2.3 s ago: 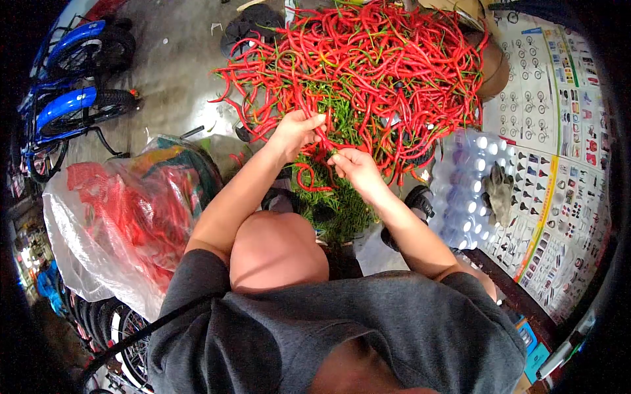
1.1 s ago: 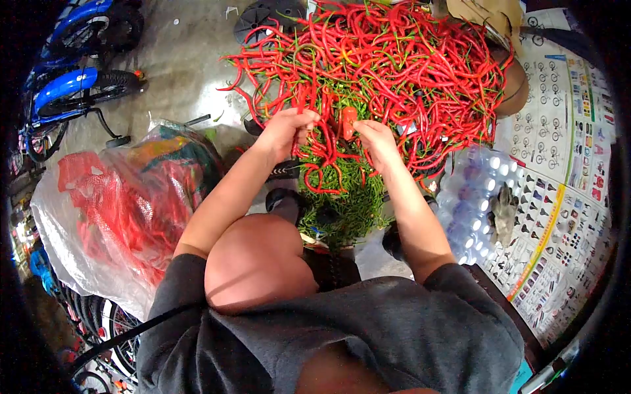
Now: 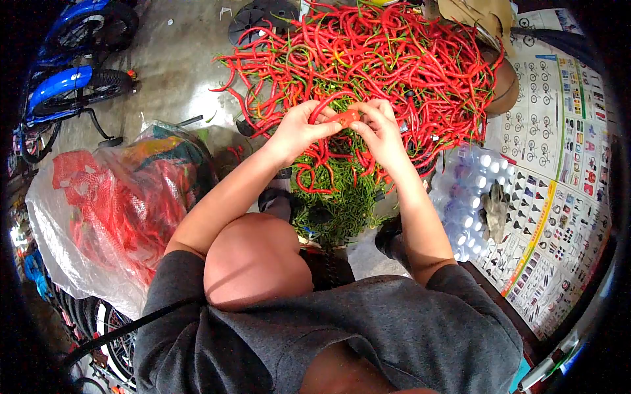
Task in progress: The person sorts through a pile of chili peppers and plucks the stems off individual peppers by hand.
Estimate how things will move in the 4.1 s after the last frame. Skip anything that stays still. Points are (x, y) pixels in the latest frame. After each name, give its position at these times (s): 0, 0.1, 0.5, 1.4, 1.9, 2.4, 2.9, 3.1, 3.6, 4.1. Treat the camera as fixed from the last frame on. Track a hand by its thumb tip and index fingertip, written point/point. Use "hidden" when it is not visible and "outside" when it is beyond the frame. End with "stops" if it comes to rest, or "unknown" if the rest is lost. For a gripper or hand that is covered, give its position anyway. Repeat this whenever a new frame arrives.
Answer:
bunch of red and green chili peppers: (317, 111) (318, 110) (318, 110) (318, 117) (314, 120) (313, 119) (315, 117) (318, 119) (311, 152) (313, 142)
short thick orange-red pepper: (346, 118) (345, 117) (346, 119) (344, 129) (343, 124) (341, 120) (336, 121) (336, 124) (334, 140) (321, 139)
left hand: (338, 126)/(335, 120) (338, 125)/(335, 117) (339, 125)/(338, 109) (336, 122)/(339, 117) (328, 120)/(336, 107) (328, 121)/(338, 102) (340, 126)/(339, 116) (338, 125)/(338, 123) (332, 131)/(338, 139) (319, 117)/(330, 131)
right hand: (353, 124)/(355, 107) (352, 122)/(356, 106) (349, 130)/(354, 116) (350, 132)/(347, 123) (348, 137)/(352, 119) (346, 138)/(353, 118) (338, 142)/(345, 129) (343, 142)/(348, 136) (342, 160)/(343, 153) (370, 124)/(378, 127)

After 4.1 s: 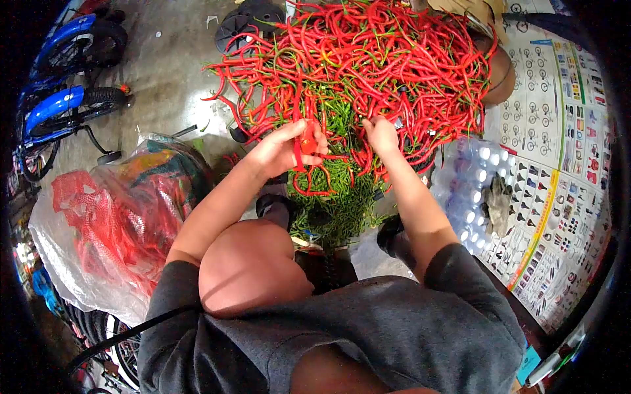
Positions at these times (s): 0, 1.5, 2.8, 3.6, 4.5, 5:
bunch of red and green chili peppers: (301, 148) (304, 131) (297, 135) (270, 119) (295, 142) (283, 139)
left hand: (306, 122)/(318, 135) (318, 132)/(321, 129) (311, 125)/(320, 131) (280, 107)/(284, 109) (308, 134)/(310, 128) (294, 119)/(292, 117)
right hand: (363, 123)/(372, 125) (324, 161)/(324, 147) (295, 191)/(291, 187) (338, 108)/(335, 107) (314, 162)/(313, 159) (328, 117)/(334, 119)

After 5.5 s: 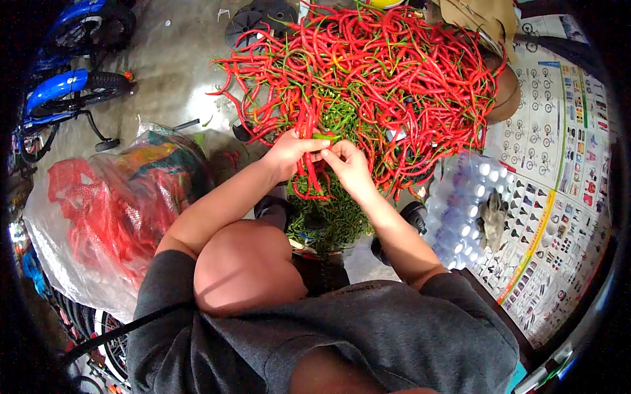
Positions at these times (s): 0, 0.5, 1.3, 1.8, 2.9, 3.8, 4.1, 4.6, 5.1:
bunch of red and green chili peppers: (309, 146) (321, 156) (314, 146) (293, 144) (288, 137) (317, 133) (323, 133) (320, 128) (294, 121)
left hand: (325, 141)/(326, 135) (318, 173)/(325, 160) (327, 169)/(328, 162) (299, 136)/(321, 120) (308, 133)/(310, 129) (331, 152)/(327, 146) (326, 154)/(327, 139) (305, 137)/(310, 115) (298, 99)/(309, 107)
right hand: (323, 152)/(330, 159) (337, 150)/(334, 157) (334, 173)/(333, 171) (346, 130)/(341, 124) (340, 135)/(342, 123) (362, 116)/(360, 110) (349, 120)/(348, 119) (370, 128)/(368, 134) (348, 141)/(338, 142)

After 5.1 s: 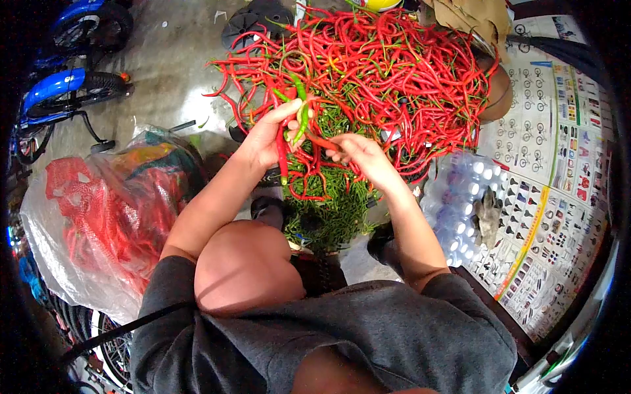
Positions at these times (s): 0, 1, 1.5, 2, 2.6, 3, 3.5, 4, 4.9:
bunch of red and green chili peppers: (293, 120) (279, 113) hidden (72, 228) hidden hidden hidden hidden hidden
bunch of long red chili peppers: hidden hidden hidden hidden hidden hidden (388, 122) (349, 117) (322, 97)
left hand: (296, 99)/(307, 107) (293, 101)/(290, 92) unknown
right hand: (345, 140)/(335, 141) (327, 181)/(331, 181) (386, 155)/(384, 148) (370, 175)/(372, 165) (303, 173)/(304, 140) (338, 132)/(328, 121) (390, 105)/(386, 104) (365, 133)/(363, 121) (375, 189)/(373, 172)

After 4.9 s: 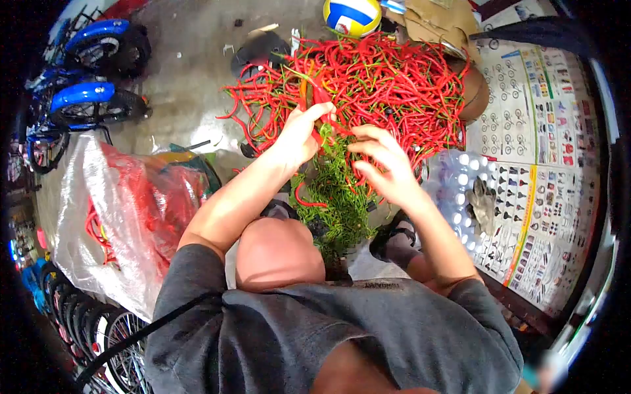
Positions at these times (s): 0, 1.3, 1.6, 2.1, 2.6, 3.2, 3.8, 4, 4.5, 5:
bunch of long red chili peppers: (315, 103) (434, 128) (449, 121) (423, 120) (425, 113) (413, 110) (434, 139) (431, 134) (386, 117) (389, 108)
left hand: (328, 102)/(331, 101) (448, 128)/(448, 132) (471, 134)/(456, 117) (434, 101)/(433, 109) (443, 107)/(435, 111) (424, 86)/(428, 96) (445, 124)/(448, 143) (440, 121)/(445, 139) (394, 97)/(391, 104) (395, 88)/(396, 99)
right hand: (359, 163)/(355, 149) (462, 177)/(451, 173) (433, 184)/(427, 183) (459, 182)/(440, 188) (426, 214)/(432, 207) (439, 188)/(450, 181) (430, 206)/(436, 199) (432, 209)/(441, 200) (424, 187)/(441, 181) (425, 220)/(429, 213)

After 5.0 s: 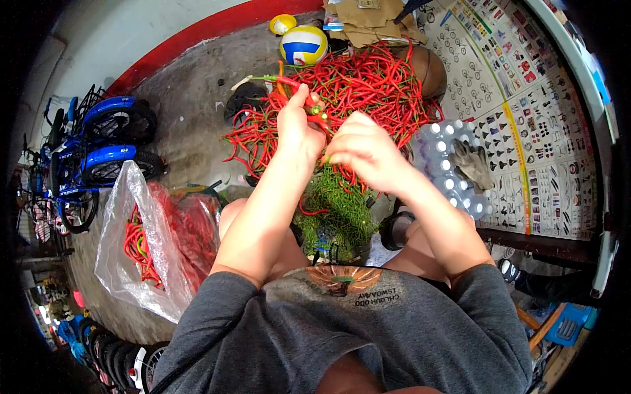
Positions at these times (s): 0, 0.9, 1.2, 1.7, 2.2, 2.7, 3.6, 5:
bunch of long red chili peppers: (304, 100) (344, 109) (346, 116) (337, 108) (342, 108) (359, 100) (362, 109) (327, 105)
left hand: (302, 86)/(306, 93) (344, 99)/(357, 106) (348, 109)/(365, 118) (337, 93)/(349, 105) (351, 103)/(347, 115) (360, 128)/(350, 109) (346, 119)/(353, 110) (323, 95)/(350, 84)
right hand: (337, 155)/(338, 150) (354, 148)/(354, 141) (359, 159)/(360, 154) (353, 136)/(355, 127) (396, 100)/(405, 100) (382, 98)/(389, 96) (406, 90)/(400, 95) (369, 121)/(369, 114)

